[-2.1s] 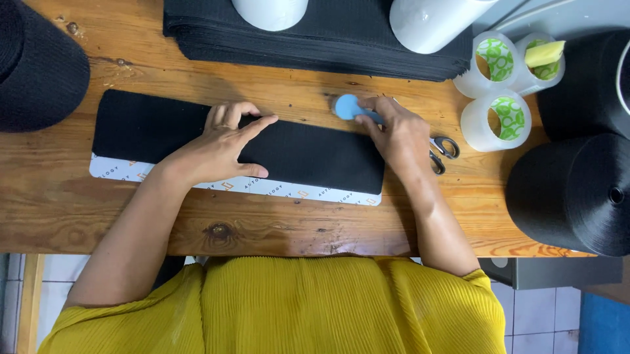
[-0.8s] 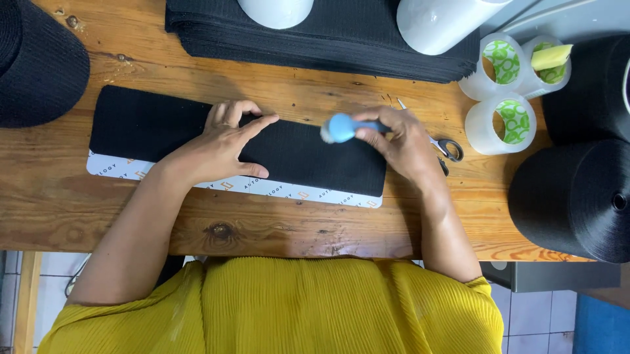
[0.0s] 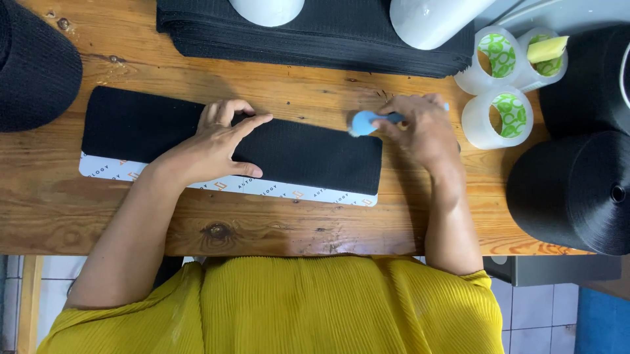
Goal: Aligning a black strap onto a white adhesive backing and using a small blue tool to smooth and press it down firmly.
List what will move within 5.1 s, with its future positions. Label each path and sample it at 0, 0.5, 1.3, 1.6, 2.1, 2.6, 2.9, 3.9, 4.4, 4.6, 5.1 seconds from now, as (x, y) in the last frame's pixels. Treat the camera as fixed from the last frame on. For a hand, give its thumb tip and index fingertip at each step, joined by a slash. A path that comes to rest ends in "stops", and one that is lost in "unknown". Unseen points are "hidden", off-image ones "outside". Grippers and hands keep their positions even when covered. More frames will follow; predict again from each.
small blue brush: (376, 120) (383, 127) (357, 164) (359, 150) (349, 184) (353, 171) (360, 157) (364, 163) (353, 138) (377, 118) (378, 116)
black strap: (232, 142) (232, 141) (222, 138) (220, 139) (218, 138) (219, 139) (223, 138) (228, 140) (222, 141) stops
white printed adhesive backing: (227, 184) (227, 184) (215, 180) stops
left hand: (262, 179)/(264, 122) (262, 180)/(262, 123) (309, 182)/(314, 139) (308, 182)/(313, 138) (307, 182)/(312, 138) (308, 180)/(314, 136) (308, 180)/(317, 135) (310, 180)/(318, 135) (309, 182)/(317, 127) (310, 183)/(315, 122) (311, 182)/(316, 117)
right hand: (374, 127)/(378, 115) (382, 129)/(392, 119) (356, 158)/(352, 149) (357, 149)/(360, 141) (345, 187)/(344, 181) (353, 172)/(352, 164) (358, 157)/(359, 147) (362, 163)/(357, 155) (353, 141)/(359, 127) (377, 125)/(382, 113) (376, 118)/(383, 110)

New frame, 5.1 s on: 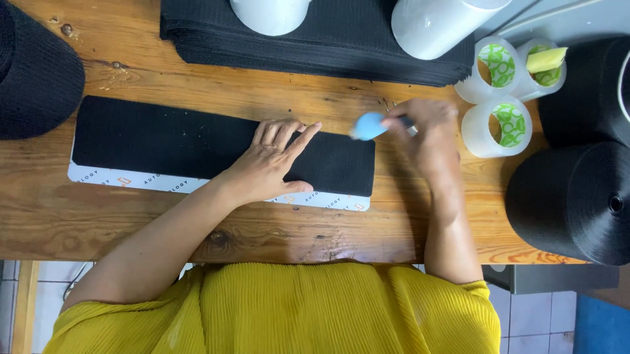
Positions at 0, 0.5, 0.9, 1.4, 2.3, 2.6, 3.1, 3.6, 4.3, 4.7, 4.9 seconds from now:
small blue brush: (380, 124) (342, 142) (367, 133) (330, 158) (314, 169) (333, 137) (338, 128) (322, 148) (318, 129) (323, 126) (306, 131)
black strap: (224, 148) (231, 150) (250, 149) (269, 153) (272, 153) (270, 154) (268, 153) (269, 154) (277, 157) (293, 154) (298, 156)
white printed adhesive backing: (218, 188) (226, 189) (244, 186) (266, 191) (268, 194) (268, 194) (268, 194) (268, 194) (278, 193) (294, 191) (300, 195)
left hand: (313, 189)/(318, 125) (320, 192)/(320, 118) (264, 200)/(287, 119) (279, 195)/(288, 128) (282, 197)/(293, 131) (282, 197)/(294, 128) (281, 197)/(294, 127) (283, 196)/(293, 130) (261, 193)/(274, 116) (261, 184)/(271, 123) (268, 186)/(275, 125)
right hand: (379, 126)/(385, 118) (342, 145)/(349, 133) (368, 137)/(374, 127) (333, 159)/(334, 151) (313, 173)/(317, 167) (334, 142)/(338, 130) (337, 134)/(345, 123) (323, 151)/(329, 141) (319, 132)/(323, 121) (325, 127)/(330, 119) (308, 132)/(313, 120)

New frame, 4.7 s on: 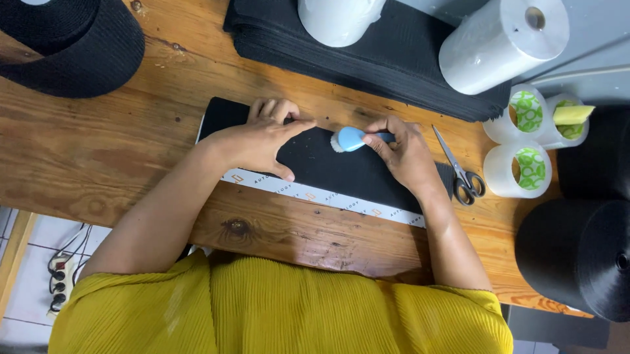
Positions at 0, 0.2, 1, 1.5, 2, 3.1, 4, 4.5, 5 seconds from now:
small blue brush: (361, 139) (346, 140) (327, 169) (334, 148) (348, 130) (343, 140) (330, 173) (336, 154) (329, 171)
right hand: (363, 140)/(368, 133) (348, 141)/(355, 131) (327, 175)/(329, 160) (333, 154)/(336, 143) (348, 138)/(354, 127) (341, 142)/(345, 136) (328, 181)/(330, 174) (334, 160)/(337, 148) (329, 176)/(330, 163)

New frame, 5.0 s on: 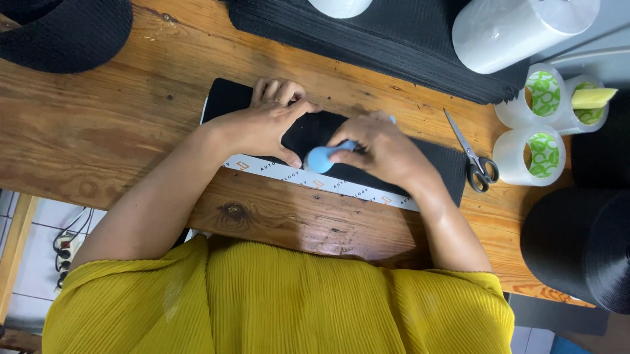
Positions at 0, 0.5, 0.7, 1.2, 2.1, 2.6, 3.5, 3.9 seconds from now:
small blue brush: (330, 154) (328, 165) (341, 128) (337, 137) (325, 158) (337, 135) (343, 107) (336, 111)
left hand: (299, 170)/(307, 114) (301, 169)/(308, 114) (300, 170)/(309, 114) (300, 170)/(310, 113) (301, 170)/(308, 114) (302, 169)/(311, 113) (301, 170)/(320, 85) (301, 171)/(320, 85)
right hand: (330, 160)/(331, 147) (324, 171)/(325, 162) (341, 133)/(345, 121) (334, 141)/(340, 131) (322, 165)/(324, 154) (333, 142)/(339, 131) (337, 116)/(349, 106) (335, 114)/(348, 109)

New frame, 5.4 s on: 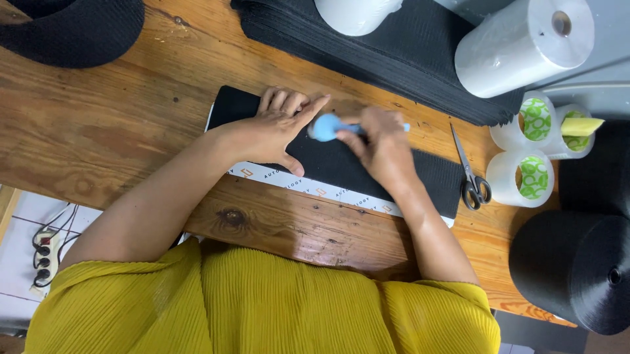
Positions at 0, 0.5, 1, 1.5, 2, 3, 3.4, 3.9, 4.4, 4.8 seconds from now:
small blue brush: (338, 127) (332, 133) (347, 115) (366, 102) (375, 102) (347, 125) (355, 117) (340, 126) (344, 124) (354, 113)
right hand: (329, 134)/(352, 131) (326, 136)/(348, 134) (341, 121)/(358, 115) (362, 110)/(371, 99) (370, 108)/(381, 100) (344, 131)/(353, 122) (349, 124)/(359, 115) (339, 133)/(347, 122) (338, 128)/(349, 120) (351, 117)/(361, 111)

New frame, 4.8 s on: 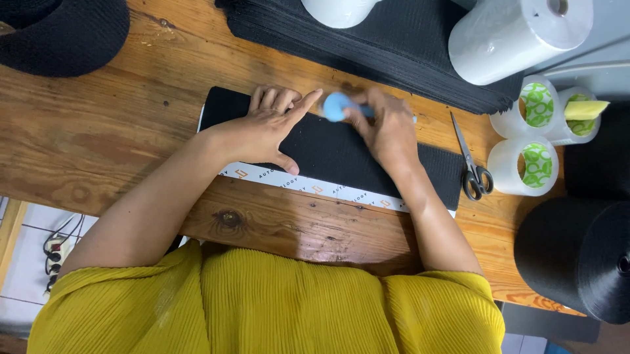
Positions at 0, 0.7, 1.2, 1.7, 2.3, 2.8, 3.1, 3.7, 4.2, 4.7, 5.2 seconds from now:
small blue brush: (348, 108) (330, 132) (332, 123) (324, 145) (346, 106) (332, 126) (351, 98) (331, 117) (330, 120) (332, 116) (350, 102)
right hand: (344, 113)/(354, 105) (328, 138)/(338, 126) (331, 128)/(341, 119) (316, 152)/(324, 142) (338, 110)/(351, 100) (327, 133)/(336, 123) (344, 104)/(358, 95) (328, 119)/(337, 112) (325, 123)/(333, 115) (330, 118)/(340, 111) (346, 107)/(358, 98)

